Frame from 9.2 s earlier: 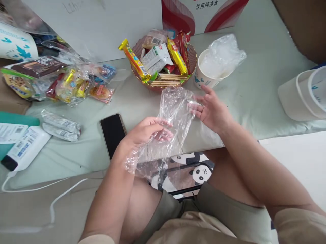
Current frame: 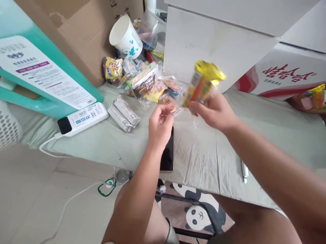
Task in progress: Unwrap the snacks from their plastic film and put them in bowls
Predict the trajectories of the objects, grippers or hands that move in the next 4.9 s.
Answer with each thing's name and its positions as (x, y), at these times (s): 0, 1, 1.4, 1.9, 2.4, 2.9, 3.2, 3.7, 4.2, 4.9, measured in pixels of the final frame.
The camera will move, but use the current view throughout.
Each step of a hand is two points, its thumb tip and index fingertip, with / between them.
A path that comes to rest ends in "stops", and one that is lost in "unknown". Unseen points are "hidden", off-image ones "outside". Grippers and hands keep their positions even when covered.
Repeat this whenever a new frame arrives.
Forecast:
yellow snack bars: (203, 85) (152, 110) (150, 110) (150, 114) (157, 111) (147, 111) (144, 110) (195, 118) (228, 143) (221, 146)
clear plastic film wrapping: (200, 91) (148, 102) (144, 101) (147, 106) (157, 98) (142, 102) (138, 98) (205, 106) (242, 133) (238, 141)
clear plastic bowl: (152, 30) (152, 30) (157, 7) (210, 14) (257, 113) (261, 113) (264, 112) stops
white paper bowl with teal leaf print: (126, 37) (126, 37) (126, 37) (126, 37) (126, 37) (133, 40) (186, 57) (227, 108) stops
left hand: (175, 114)/(171, 114) (150, 107)/(150, 105) (146, 107)/(148, 105) (148, 109)/(148, 108) (160, 106)/(155, 101) (148, 105)/(144, 103) (147, 106)/(144, 104) (202, 117)/(190, 108) (240, 148)/(222, 136) (232, 134)/(217, 136)
right hand: (186, 101)/(186, 99) (148, 53)/(145, 53) (149, 44)/(151, 41) (207, 56)/(206, 72) (262, 98)/(262, 95) (135, 63)/(133, 63) (190, 81)/(185, 76) (245, 128)/(240, 119) (237, 150)/(236, 148) (244, 150)/(237, 150)

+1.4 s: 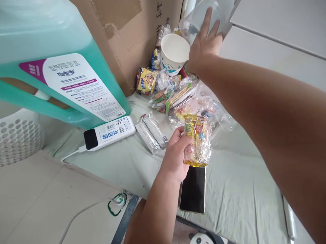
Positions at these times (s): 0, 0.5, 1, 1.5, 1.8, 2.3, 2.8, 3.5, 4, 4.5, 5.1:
yellow snack bars: (197, 140) (202, 149) (210, 145) (193, 141) (190, 140) (270, 168) (302, 203) (299, 209) (290, 201) (296, 208) (287, 191)
clear plastic film wrapping: (200, 136) (209, 147) (218, 135) (196, 135) (193, 130) (283, 157) (318, 193) (313, 203) (304, 194) (303, 201) (291, 189)
clear plastic bowl: (206, 19) (294, 37) (313, 154) (320, 155) (325, 156) stops
white paper bowl with teal leaf print: (175, 54) (175, 54) (175, 54) (180, 53) (250, 84) (276, 143) stops
left hand: (196, 139)/(190, 130) (202, 145)/(194, 136) (215, 142)/(200, 128) (199, 136)/(185, 127) (198, 138)/(185, 128) (269, 165)/(243, 144) (310, 211)/(276, 182) (302, 190)/(267, 179) (292, 180)/(257, 166) (292, 183)/(262, 171) (291, 209)/(256, 164)
right hand: (192, 58)/(195, 54) (294, 92)/(268, 103) outside (174, 76)/(170, 75) (249, 113)/(243, 104) (300, 173)/(293, 160) (300, 208)/(295, 202) (310, 210)/(295, 204) (290, 219)/(288, 223) (279, 211)/(276, 201) (271, 228)/(247, 206)

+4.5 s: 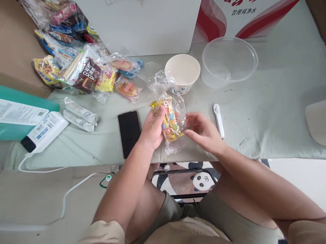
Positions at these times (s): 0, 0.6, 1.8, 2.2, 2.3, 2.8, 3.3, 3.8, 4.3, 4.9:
yellow snack bars: (169, 120) (180, 111) (195, 116) (189, 129) (188, 129) (191, 128) (251, 38) (225, 68) stops
clear plastic film wrapping: (171, 112) (182, 108) (172, 115) (157, 130) (147, 131) (120, 116) (145, 120) (121, 145) (175, 114) (183, 110)
left hand: (163, 102)/(168, 105) (188, 124)/(178, 102) (145, 94)/(147, 119) (140, 106)/(116, 139) (105, 103)/(109, 145) (62, 92)/(78, 114) (119, 93)/(111, 114) (109, 128)/(105, 136) (153, 113)/(161, 108) (144, 94)/(149, 110)
right hand: (185, 130)/(187, 124) (181, 145)/(168, 139) (198, 123)/(187, 113) (205, 114)/(183, 119) (203, 115)/(181, 119) (192, 120)/(183, 114) (225, 56)/(237, 44) (154, 127)/(135, 105) (201, 108)/(189, 118) (253, 95)/(237, 91)

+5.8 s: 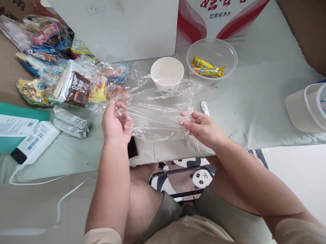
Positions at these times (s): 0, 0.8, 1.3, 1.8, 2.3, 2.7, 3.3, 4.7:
clear plastic film wrapping: (155, 112) (171, 109) (173, 121) (167, 110) (161, 110) (171, 147) (180, 119) (179, 124)
left hand: (115, 100)/(121, 108) (125, 115)/(129, 120) (124, 106)/(133, 120) (111, 97)/(124, 111) (137, 114)/(117, 91) (146, 120)/(143, 100) (158, 113)/(163, 114) (170, 121)/(165, 119)
right hand: (182, 122)/(181, 115) (249, 98)/(224, 78) (215, 112)/(217, 98) (212, 109)/(211, 105) (202, 112)/(211, 114) (215, 98)/(203, 99) (177, 120)/(177, 123) (193, 118)/(192, 111)

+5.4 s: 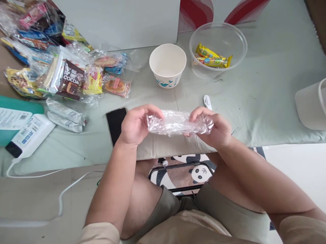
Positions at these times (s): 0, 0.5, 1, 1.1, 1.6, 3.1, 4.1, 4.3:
clear plastic film wrapping: (178, 123) (176, 120) (180, 123) (176, 122) (177, 61) hidden hidden hidden
film-wrapped pale orange biscuit packet: (107, 61) (107, 61) (107, 61) (107, 61) (107, 61) (106, 64) (88, 110) (89, 107)
film-wrapped brown biscuit packet: (116, 85) (116, 85) (116, 85) (116, 85) (116, 85) (116, 85) (118, 91) (122, 92)
left hand: (154, 107)/(160, 118) (160, 115)/(164, 106) (176, 127)/(182, 118) (175, 126)/(179, 116) (148, 109)/(148, 105) (103, 109)/(103, 112) (81, 107)/(77, 102) (81, 106)/(77, 103)
right hand: (198, 114)/(192, 123) (181, 125)/(183, 119) (180, 126)/(180, 110) (180, 125)/(181, 118) (175, 69)/(174, 58) (114, 70)/(113, 64) (118, 97)/(119, 91) (124, 100)/(123, 92)

